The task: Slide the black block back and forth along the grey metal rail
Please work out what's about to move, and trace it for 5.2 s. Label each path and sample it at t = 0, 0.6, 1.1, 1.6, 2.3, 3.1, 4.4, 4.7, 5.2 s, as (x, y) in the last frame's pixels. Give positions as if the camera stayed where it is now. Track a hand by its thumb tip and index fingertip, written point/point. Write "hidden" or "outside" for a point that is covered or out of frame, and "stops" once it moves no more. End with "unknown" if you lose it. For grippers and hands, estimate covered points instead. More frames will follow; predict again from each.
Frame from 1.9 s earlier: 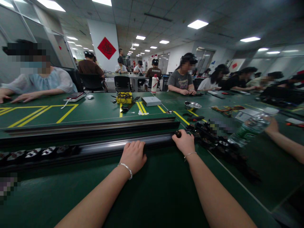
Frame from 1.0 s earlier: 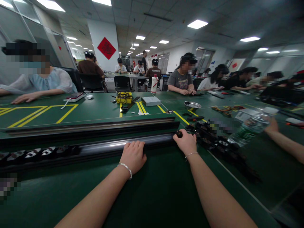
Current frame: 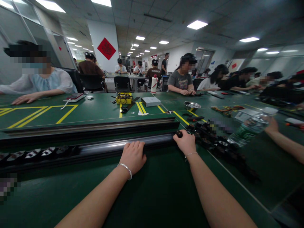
right hand: (176, 135)/(178, 134) (177, 135)/(179, 133) (177, 135)/(180, 134) (177, 135)/(180, 133) (179, 134)/(181, 133) (178, 135)/(181, 133) (180, 135)/(182, 134) stops

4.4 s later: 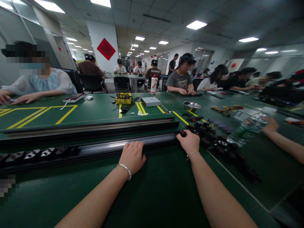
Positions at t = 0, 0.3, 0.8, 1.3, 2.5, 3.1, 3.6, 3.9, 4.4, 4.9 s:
black slider block: (183, 134) (183, 134) (185, 134) (186, 133) (187, 134) (188, 134) (189, 133) stops
right hand: (179, 135)/(182, 134) (180, 134)/(182, 133) (181, 134)/(183, 132) (182, 134)/(184, 132) (183, 134)/(185, 133) (184, 134)/(185, 133) (185, 134)/(186, 134) (186, 134)/(187, 133) stops

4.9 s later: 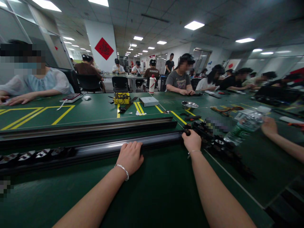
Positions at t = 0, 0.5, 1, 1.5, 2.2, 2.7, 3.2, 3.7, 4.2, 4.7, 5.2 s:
right hand: (185, 133)/(186, 131) (185, 133)/(187, 131) (186, 133)/(188, 130) (186, 133)/(189, 130) (187, 133)/(191, 130) (188, 133)/(191, 130) (188, 133)/(191, 130) (189, 133)/(192, 130) (189, 132)/(192, 130) (189, 133)/(194, 127) (190, 133)/(193, 128)

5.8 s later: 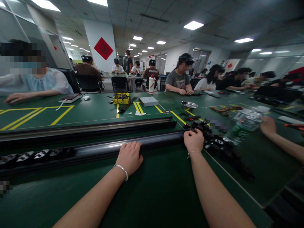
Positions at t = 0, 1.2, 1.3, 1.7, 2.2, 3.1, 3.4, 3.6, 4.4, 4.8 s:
left hand: (140, 155)/(141, 146) (140, 154)/(142, 145) (140, 154)/(142, 145) (141, 154)/(142, 145) (140, 155)/(142, 146) (140, 155)/(140, 146) (132, 154)/(132, 141) (97, 151)/(94, 137) (74, 162)/(68, 150) (73, 163)/(65, 153)
right hand: (188, 133)/(186, 133) (190, 133)/(187, 131) (191, 133)/(188, 131) (190, 133)/(193, 130) (187, 132)/(190, 131) (182, 135)/(182, 132) (179, 134)/(181, 132) (179, 133)/(181, 131) (114, 153)/(114, 146) (114, 154)/(113, 146)

